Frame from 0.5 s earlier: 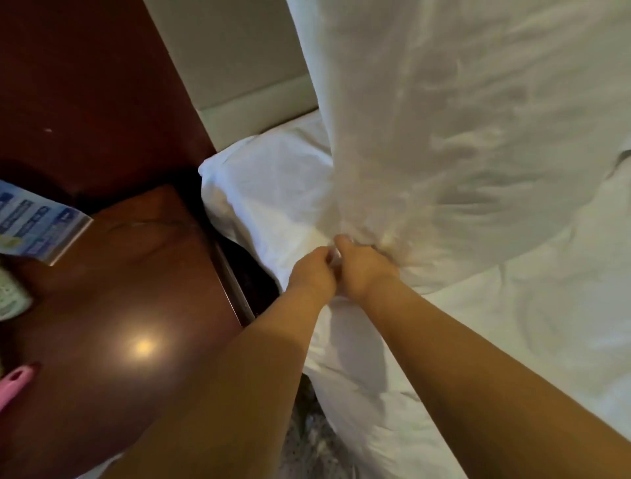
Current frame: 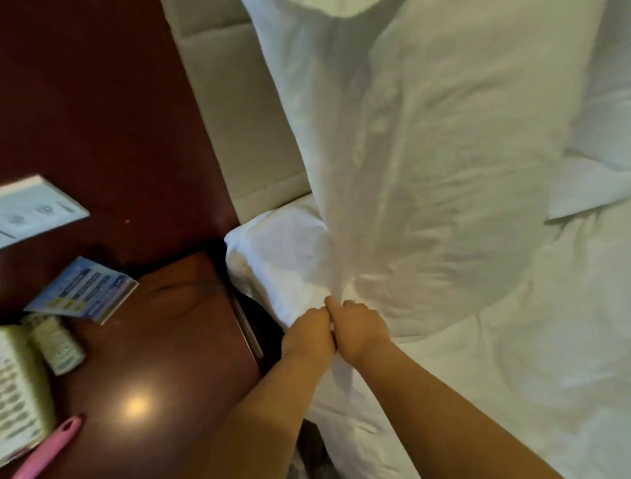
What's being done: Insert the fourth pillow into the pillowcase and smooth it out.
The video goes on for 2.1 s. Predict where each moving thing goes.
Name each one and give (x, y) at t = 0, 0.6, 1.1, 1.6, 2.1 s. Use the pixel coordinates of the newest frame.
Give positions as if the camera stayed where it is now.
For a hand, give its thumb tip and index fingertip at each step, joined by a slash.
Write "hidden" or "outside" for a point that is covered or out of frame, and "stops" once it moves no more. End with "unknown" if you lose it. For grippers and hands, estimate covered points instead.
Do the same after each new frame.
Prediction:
white pillow in pillowcase: (429, 148) (528, 36) outside outside outside
left hand: (329, 325)/(331, 320) outside outside outside outside
right hand: (335, 321)/(331, 306) outside outside outside outside

